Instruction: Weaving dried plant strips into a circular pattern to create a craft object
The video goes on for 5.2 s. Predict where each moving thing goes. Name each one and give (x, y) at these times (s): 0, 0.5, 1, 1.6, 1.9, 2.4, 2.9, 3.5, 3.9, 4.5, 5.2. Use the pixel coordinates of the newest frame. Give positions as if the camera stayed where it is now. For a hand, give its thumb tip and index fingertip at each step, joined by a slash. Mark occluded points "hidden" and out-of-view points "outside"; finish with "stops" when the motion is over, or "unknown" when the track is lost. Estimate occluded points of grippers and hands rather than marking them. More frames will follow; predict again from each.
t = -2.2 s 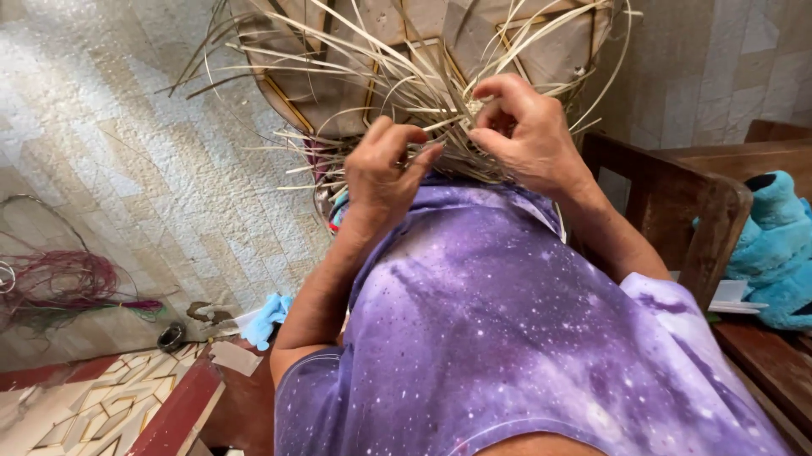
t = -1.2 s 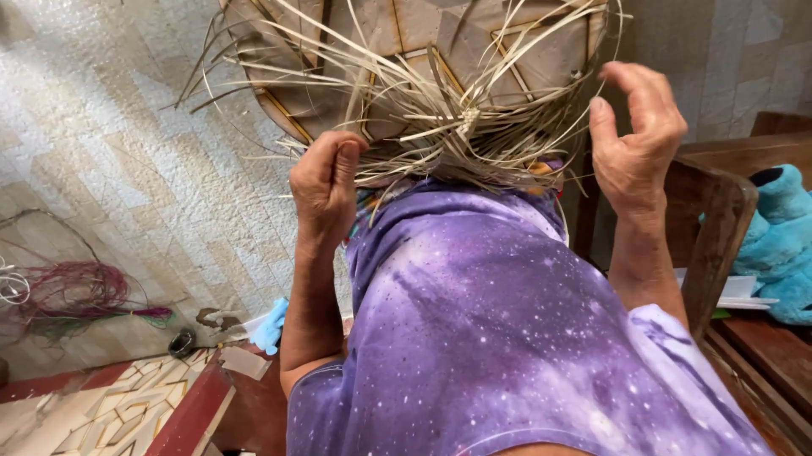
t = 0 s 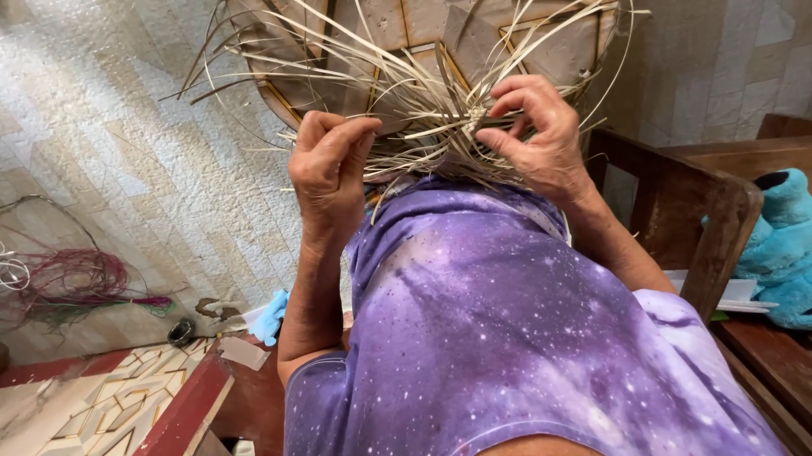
partly woven straw piece with loose ends: (476, 117) (467, 129) (468, 134) (465, 137) (464, 138) (463, 143) (458, 145) (455, 148) (454, 144) (460, 141) (460, 139)
left hand: (371, 129)/(377, 120) (352, 131)/(363, 123) (415, 150)/(418, 149) (441, 146)/(434, 143) (444, 145)/(435, 147) (442, 159)/(444, 160) (447, 161)/(446, 158) (440, 164)/(442, 167) (443, 167)/(447, 165) (445, 165)/(445, 164) (450, 162)/(447, 156)
right hand: (478, 128)/(494, 117) (458, 147)/(482, 134) (462, 150)/(481, 131) (458, 153)/(478, 121) (458, 152)/(478, 119) (457, 156)/(473, 123) (460, 141)/(467, 144) (461, 150)/(461, 140) (458, 143)/(461, 137) (476, 154)/(465, 113) (460, 154)/(466, 115)

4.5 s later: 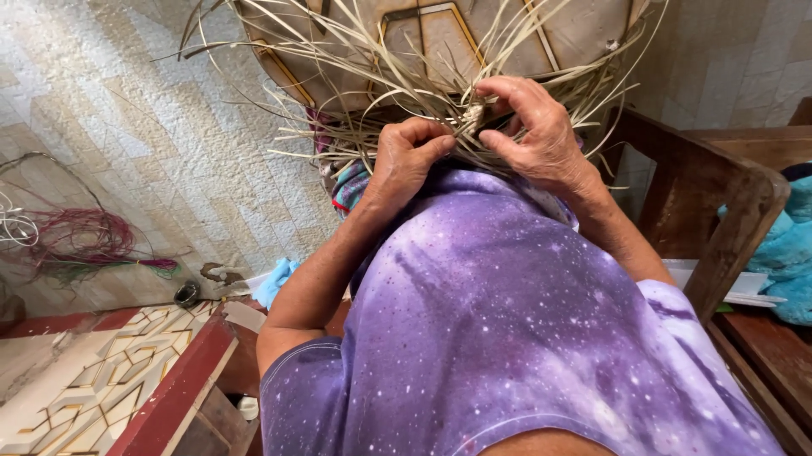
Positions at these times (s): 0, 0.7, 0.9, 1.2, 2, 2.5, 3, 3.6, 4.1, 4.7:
partly woven straw piece with loose ends: (471, 118) (470, 116) (463, 114) (454, 108) (470, 113) (470, 113) (477, 119) (466, 125) stops
right hand: (487, 133)/(478, 87) (469, 133)/(479, 90) (463, 131)/(456, 125) (444, 122)/(441, 118) (458, 163)/(456, 151) (451, 159)/(453, 154) (465, 157)/(468, 154) (479, 135)/(456, 120) (469, 127)/(459, 127) (458, 168)/(468, 161)

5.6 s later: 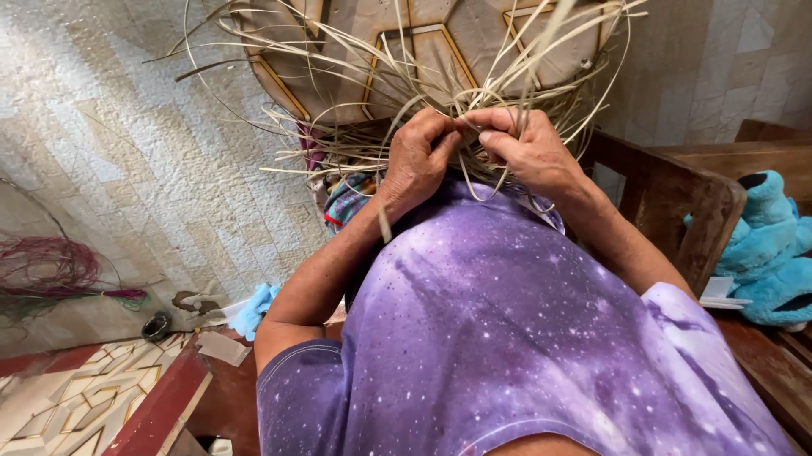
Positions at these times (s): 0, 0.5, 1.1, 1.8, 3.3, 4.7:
left hand: (462, 132)/(460, 136) (466, 135)/(459, 139) (465, 136)/(453, 142) (462, 133)/(451, 148) (432, 124)/(429, 136) (460, 112)/(453, 130)
right hand: (479, 139)/(457, 118) (490, 129)/(481, 107) (466, 126)/(472, 129) (605, 74)/outside (453, 158)/(480, 169) (456, 149)/(471, 125)

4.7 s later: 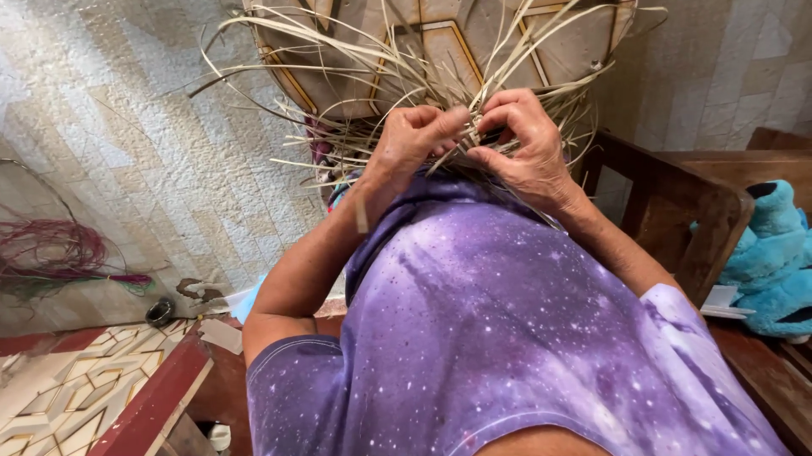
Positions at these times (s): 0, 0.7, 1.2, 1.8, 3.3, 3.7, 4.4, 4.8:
partly woven straw piece with loose ends: (471, 127) (470, 131) (463, 137) (461, 138) (505, 98) stops
left hand: (467, 115)/(459, 132) (456, 138)/(444, 139) (449, 150)/(446, 148) (453, 148)/(451, 145) outside outside outside outside
right hand: (461, 151)/(477, 127) (464, 147)/(489, 106) (461, 150)/(480, 110) (462, 146)/(461, 137) outside outside unknown

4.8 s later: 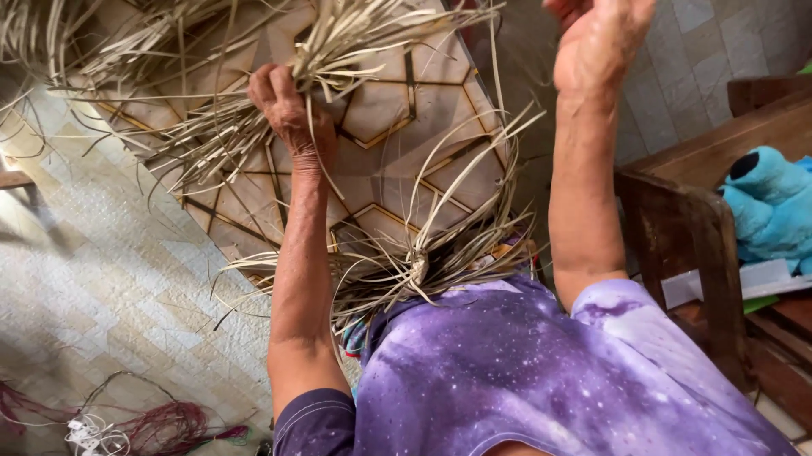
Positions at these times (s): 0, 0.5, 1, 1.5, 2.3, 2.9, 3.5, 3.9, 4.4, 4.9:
tied bundle of dried strips: (294, 79) (287, 83) (288, 83) (286, 79) (296, 79) (214, 112) hidden hidden hidden hidden
single long dried strip: hidden hidden (423, 42) (477, 34) hidden hidden (352, 350) (435, 260) (334, 278) (316, 260)
left hand: (303, 81)/(294, 73) (299, 89)/(289, 66) (300, 104)/(297, 71) (297, 104)/(297, 73) (307, 108)/(295, 79) unknown
right hand: outside (435, 70)/(429, 51) (449, 39)/(442, 34) (557, 26)/(551, 30) unknown

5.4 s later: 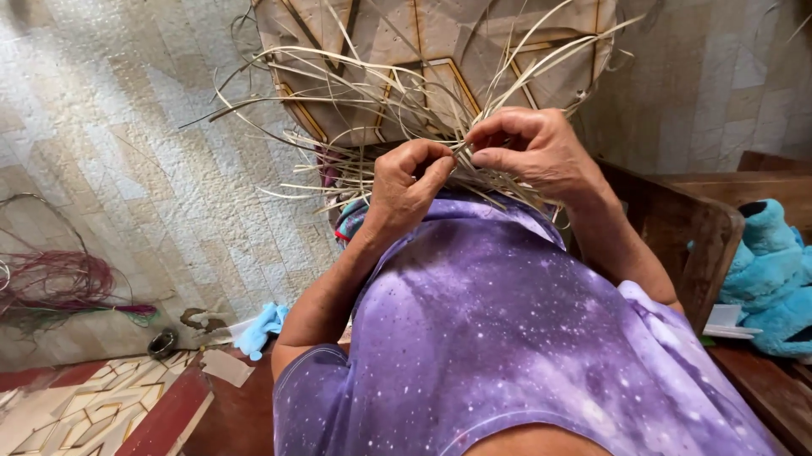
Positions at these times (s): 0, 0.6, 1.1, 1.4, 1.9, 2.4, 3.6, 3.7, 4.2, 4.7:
partly woven straw piece with loose ends: (462, 149) (476, 138) (478, 141) (473, 150) (470, 156) (467, 159) (465, 162) (463, 163) (463, 168) (469, 159)
left hand: (452, 158)/(454, 157) (378, 132)/(388, 110) (450, 130)/(448, 130) (458, 154)/(449, 156) (454, 160)/(446, 162) (454, 165)/(449, 162) (450, 173)/(449, 172) (449, 173)/(449, 174) (454, 181)/(454, 182) (451, 172)/(447, 170)
right hand: (468, 162)/(467, 143) (481, 117)/(484, 117) (474, 160)/(479, 167) (466, 174)/(474, 180) (465, 181)/(473, 186) (465, 181)/(472, 186) (472, 151)/(465, 144) (471, 154)/(463, 146) (475, 163)/(479, 163) (489, 155)/(484, 140)

